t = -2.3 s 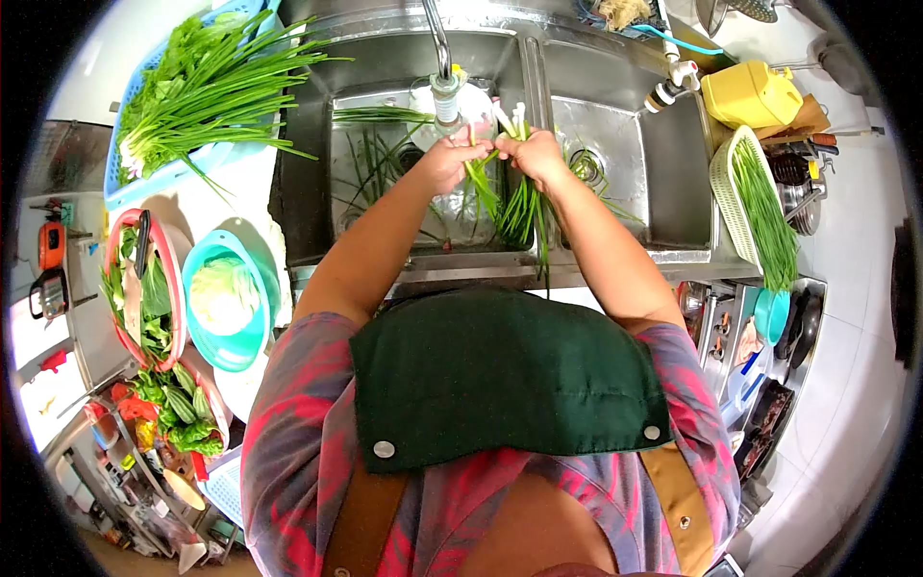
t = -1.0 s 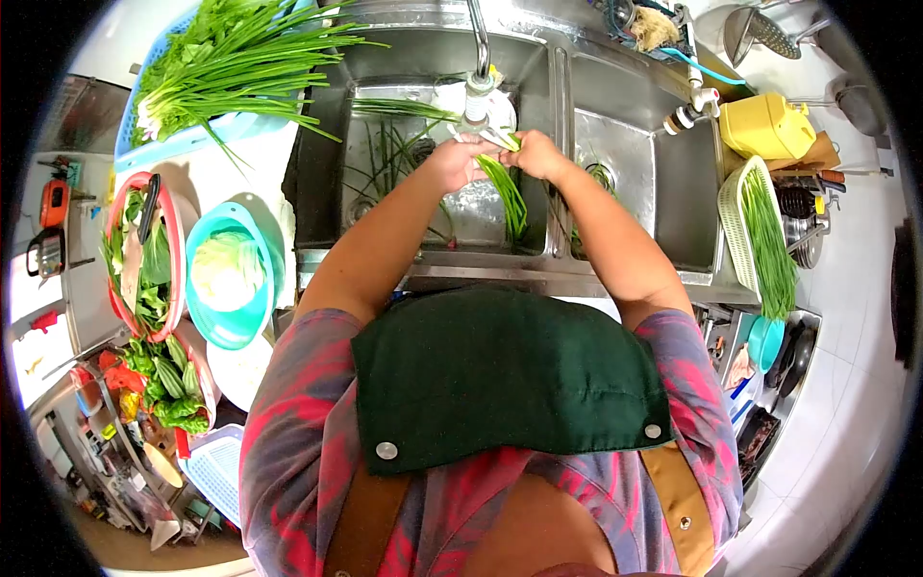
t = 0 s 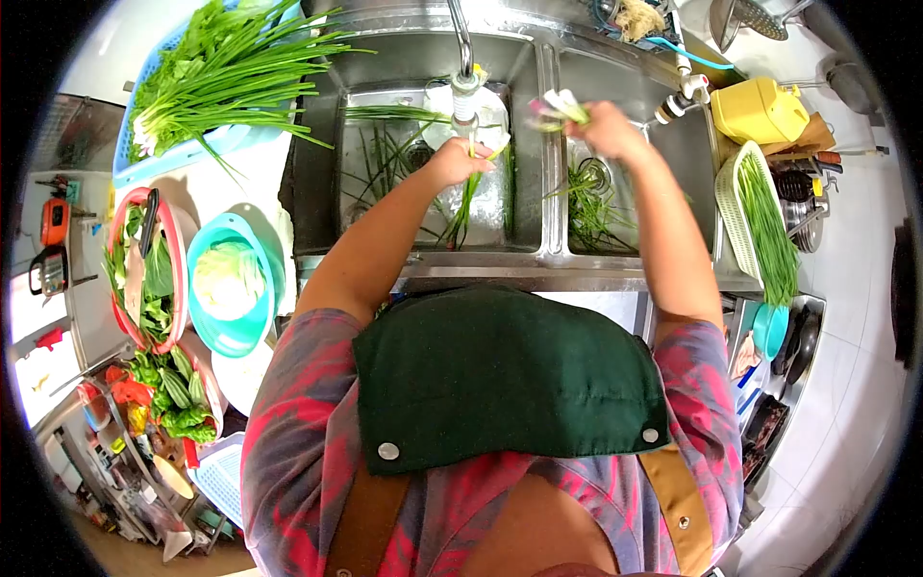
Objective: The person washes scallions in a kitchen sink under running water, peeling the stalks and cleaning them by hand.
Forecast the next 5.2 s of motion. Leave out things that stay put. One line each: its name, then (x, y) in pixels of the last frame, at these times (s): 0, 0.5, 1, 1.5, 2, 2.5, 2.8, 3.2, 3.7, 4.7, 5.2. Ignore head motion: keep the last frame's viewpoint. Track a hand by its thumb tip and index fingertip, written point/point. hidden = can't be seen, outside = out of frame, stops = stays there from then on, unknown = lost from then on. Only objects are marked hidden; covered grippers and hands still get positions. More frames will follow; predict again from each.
bunch of scallions: (580, 121) (652, 172) (520, 172) (580, 122) (621, 162) (473, 177) (481, 169) (489, 172) (493, 174) (461, 137) (598, 158)
left hand: (492, 168)/(492, 157) (481, 135)/(485, 141) (497, 146)/(505, 143) (505, 167)/(506, 162) (489, 139)/(489, 141) (445, 151)/(440, 155) (402, 128)/(393, 125) (441, 137)/(442, 130) (438, 140)/(444, 130) (442, 199)/(432, 197) (452, 212)/(449, 212)
right hand: (568, 130)/(575, 125) (629, 156)/(638, 154) (509, 162)/(511, 149) (568, 124)/(570, 118) (601, 160)/(607, 159) (445, 166)/(454, 165) (444, 147)/(447, 148) (461, 155)/(464, 153) (468, 164)/(475, 163) (466, 91)/(458, 93) (687, 141)/(669, 126)

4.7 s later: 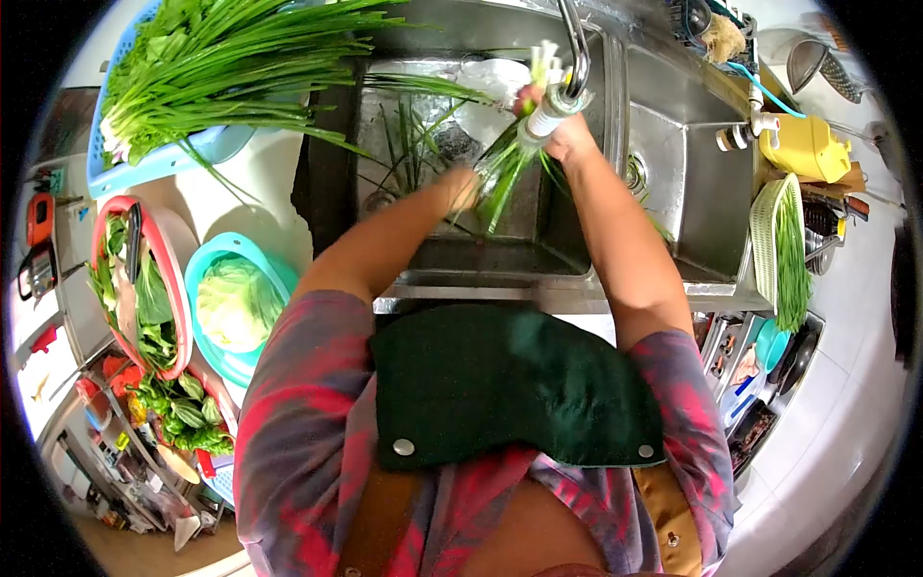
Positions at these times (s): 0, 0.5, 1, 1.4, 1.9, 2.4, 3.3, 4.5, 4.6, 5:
bunch of scallions: (519, 141) (672, 198) (714, 234) (699, 229) (770, 267) (761, 272) (753, 248) (779, 283) stops
left hand: (479, 198)/(468, 193) (488, 211)/(483, 209) (598, 152)/(602, 149) (688, 134)/(689, 133) (748, 136)/(743, 134) (771, 214)/(774, 207) (738, 191)/(739, 182) (798, 223)/(804, 204) (797, 214)/(803, 196) (775, 170)/(777, 168)
right hand: (532, 87)/(520, 86) (762, 204)/(750, 184) (766, 198)/(761, 188) (699, 172)/(698, 164) (781, 226)/(778, 218) (772, 236)/(762, 227) (749, 228)/(751, 227) (790, 246)/(778, 241) stops

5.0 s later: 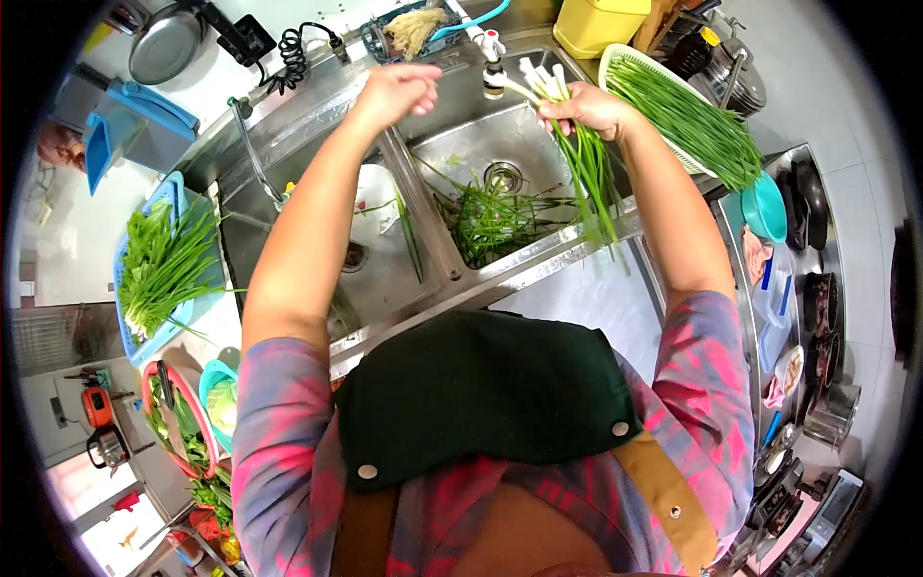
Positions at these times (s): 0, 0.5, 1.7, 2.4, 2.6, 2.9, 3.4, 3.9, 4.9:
bunch of scallions: (580, 144) (604, 126) (529, 133) (434, 215) (420, 225) (360, 247) (350, 267) (361, 268) (377, 266)
few loose scallion stalks: (289, 269) (289, 269) (289, 269) (330, 232) (307, 229) (281, 252) hidden hidden hidden
left hand: (433, 83)/(445, 77) (506, 126)/(512, 123) (341, 276)/(344, 271) (361, 227)/(372, 223) (338, 219)/(346, 212) (307, 239)/(313, 232) (334, 253)/(335, 243) (336, 240)/(336, 235) (346, 243)/(349, 238)
right hand: (541, 112)/(543, 116) (580, 65)/(581, 69) (591, 89)/(569, 90) (446, 169)/(457, 165) (414, 190)/(419, 190) (337, 230)/(340, 227) (321, 259)/(323, 255) (338, 251)/(342, 243) (346, 248)/(354, 248)

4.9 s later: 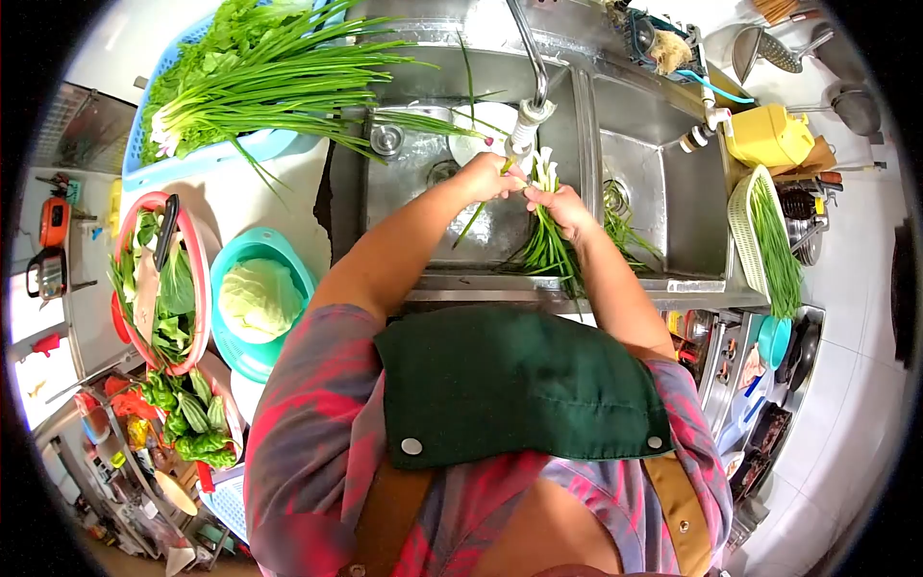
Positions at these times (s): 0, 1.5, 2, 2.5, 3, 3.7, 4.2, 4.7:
bunch of scallions: (548, 228) (560, 225) (581, 223) (523, 209) (540, 202) (513, 185) (489, 211) (439, 129)
left hand: (520, 183)/(522, 180) (515, 178)/(524, 173) (489, 164)/(492, 165) (517, 149)/(525, 145) (503, 183)/(513, 171) (467, 194)/(470, 179) (513, 190)/(513, 182) (454, 109)/(447, 113)
right hand: (527, 191)/(526, 194) (533, 192)/(538, 193) (554, 188)/(558, 190) (508, 170)/(511, 168) (522, 169)/(524, 162) (521, 151)/(515, 149) (487, 160)/(495, 124) (527, 143)/(533, 141)

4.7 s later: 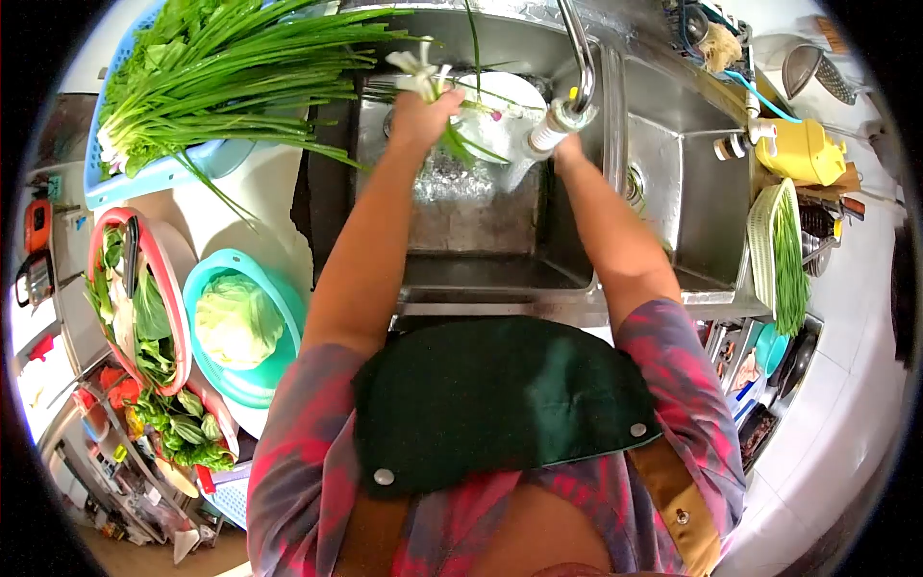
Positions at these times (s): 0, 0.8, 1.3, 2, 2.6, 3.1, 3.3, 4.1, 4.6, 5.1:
bunch of scallions: (440, 115) (462, 183) (470, 165) (371, 169) (381, 178) (375, 180) (373, 181) (544, 245) (556, 251) (573, 243)
left hand: (460, 92)/(451, 95) (473, 149)/(475, 142) (479, 124)/(474, 125) (384, 155)/(377, 156) (388, 165)/(385, 167) (378, 159)/(374, 161) (377, 162)/(373, 161) (558, 215)/(556, 201) (580, 213)/(573, 199) (615, 207)/(610, 189)
right hand: (541, 124)/(548, 121) (493, 189)/(486, 182) (506, 165)/(501, 163) (446, 117)/(455, 101) (486, 72)/(489, 72) (489, 69)/(485, 71) (470, 133)/(475, 127) (708, 167)/(694, 177) (656, 224)/(656, 192) (634, 208)/(624, 200)

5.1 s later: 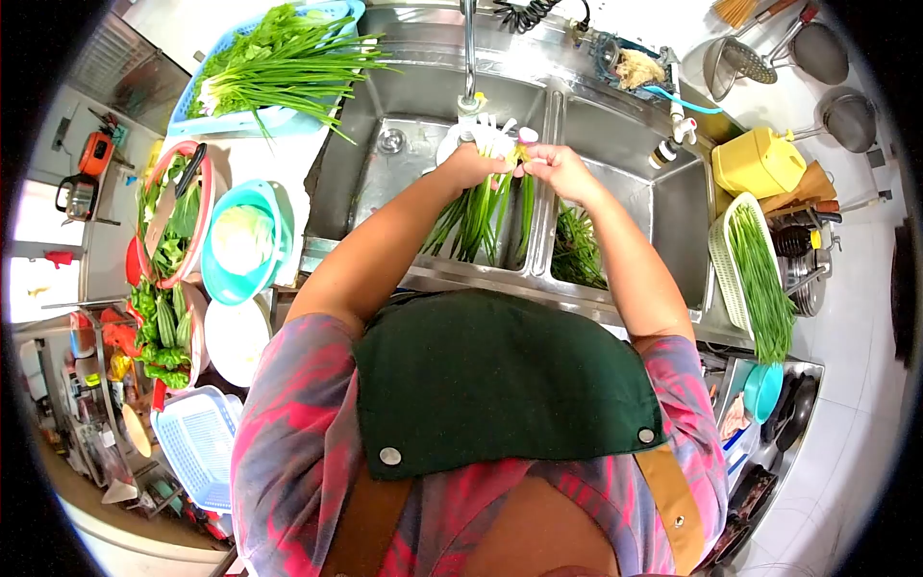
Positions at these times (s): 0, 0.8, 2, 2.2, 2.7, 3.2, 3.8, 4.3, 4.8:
bunch of scallions: (480, 195) (474, 212) (404, 190) (402, 197) (415, 193) stops
left hand: (510, 166)/(511, 159) (514, 186)/(505, 186) (425, 170)/(425, 174) (430, 170)/(431, 174) (446, 174)/(445, 174) (442, 167)/(444, 170) (449, 172)/(446, 174) stops
right hand: (524, 164)/(517, 160) (657, 163)/(656, 162) (473, 171)/(469, 164) (452, 165)/(454, 146) (473, 152)/(477, 145) (445, 156)/(447, 151) (471, 152)/(468, 161) (449, 154)/(452, 145) (460, 155)/(462, 155)

